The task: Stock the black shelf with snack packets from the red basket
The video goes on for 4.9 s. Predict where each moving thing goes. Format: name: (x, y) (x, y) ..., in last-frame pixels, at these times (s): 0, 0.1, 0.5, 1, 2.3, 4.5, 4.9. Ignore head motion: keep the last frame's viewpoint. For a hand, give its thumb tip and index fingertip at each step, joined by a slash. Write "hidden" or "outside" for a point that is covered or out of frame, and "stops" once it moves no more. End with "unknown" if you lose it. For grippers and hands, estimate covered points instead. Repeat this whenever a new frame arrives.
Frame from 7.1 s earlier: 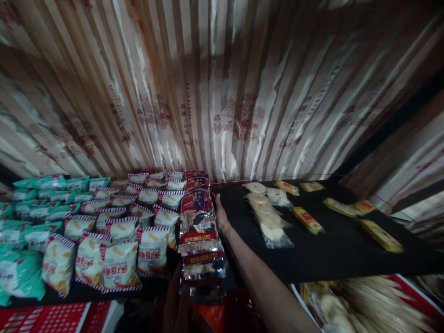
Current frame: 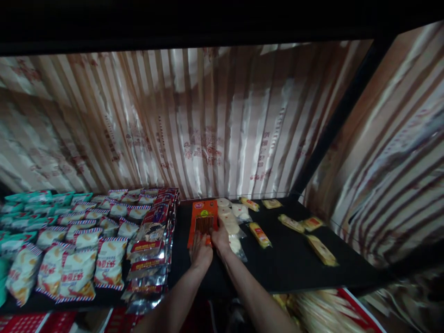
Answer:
orange snack stick packet: (203, 223) (208, 222) (203, 215) (193, 212) (194, 213) (194, 204) (194, 204)
pile of wrapped round white rice cakes: (232, 223) (237, 225) (242, 227) stops
left hand: (208, 244)/(207, 233) (212, 244)/(211, 233) (207, 240)/(204, 227) (198, 233)/(194, 224) (197, 236)/(195, 225) unknown
right hand: (212, 228)/(213, 215) (216, 228)/(218, 216) (211, 220)/(210, 213) (201, 215)/(201, 208) (207, 229)/(201, 224) unknown

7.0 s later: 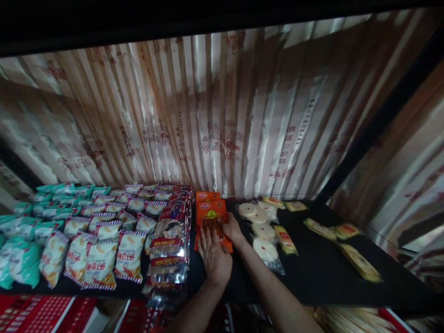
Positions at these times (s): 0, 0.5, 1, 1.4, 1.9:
orange snack stick packet: (212, 225) (209, 218) stops
left hand: (220, 248)/(214, 230) (217, 238)/(212, 226) stops

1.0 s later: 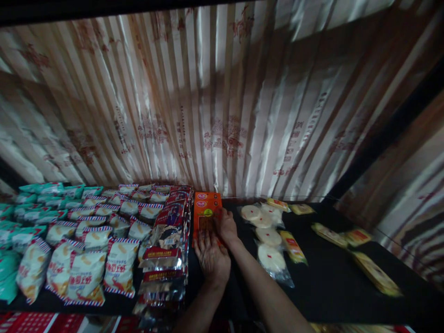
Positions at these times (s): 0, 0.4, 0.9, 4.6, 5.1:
orange snack stick packet: (207, 222) (208, 222) (209, 221) (211, 205) (211, 205)
left hand: (217, 248)/(213, 232) (218, 245)/(215, 232) (219, 246)/(216, 232) outside outside/(217, 296)
right hand: (217, 218)/(218, 212) (219, 216)/(217, 217) (219, 215)/(218, 216) outside outside/(248, 305)

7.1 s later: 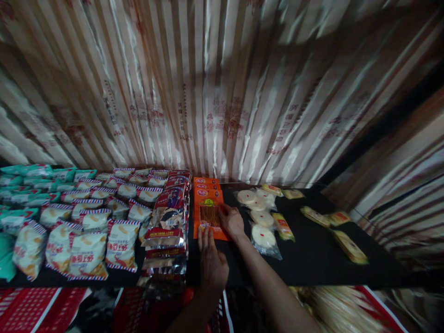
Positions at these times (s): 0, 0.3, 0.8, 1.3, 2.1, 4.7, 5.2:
left hand: (216, 255)/(214, 231) (216, 256)/(213, 231) (214, 256)/(212, 233) (213, 257)/(211, 233) (218, 313)/(229, 287) unknown
right hand: (220, 209)/(222, 205) (212, 206)/(213, 199) (198, 207)/(202, 196) (199, 207)/(202, 195) (212, 219)/(217, 207) outside outside

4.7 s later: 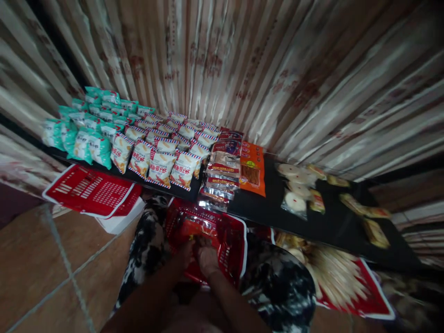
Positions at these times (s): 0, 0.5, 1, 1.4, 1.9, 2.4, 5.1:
orange snack stick packet: (198, 246) (198, 243) (215, 248) (240, 243) (259, 211) (247, 183) (262, 188)
right hand: (200, 251)/(193, 244) (208, 249)/(211, 236) (234, 265)/(234, 261) (268, 267)/(265, 260) (285, 215)/(284, 212) (268, 183)/(269, 179) unknown

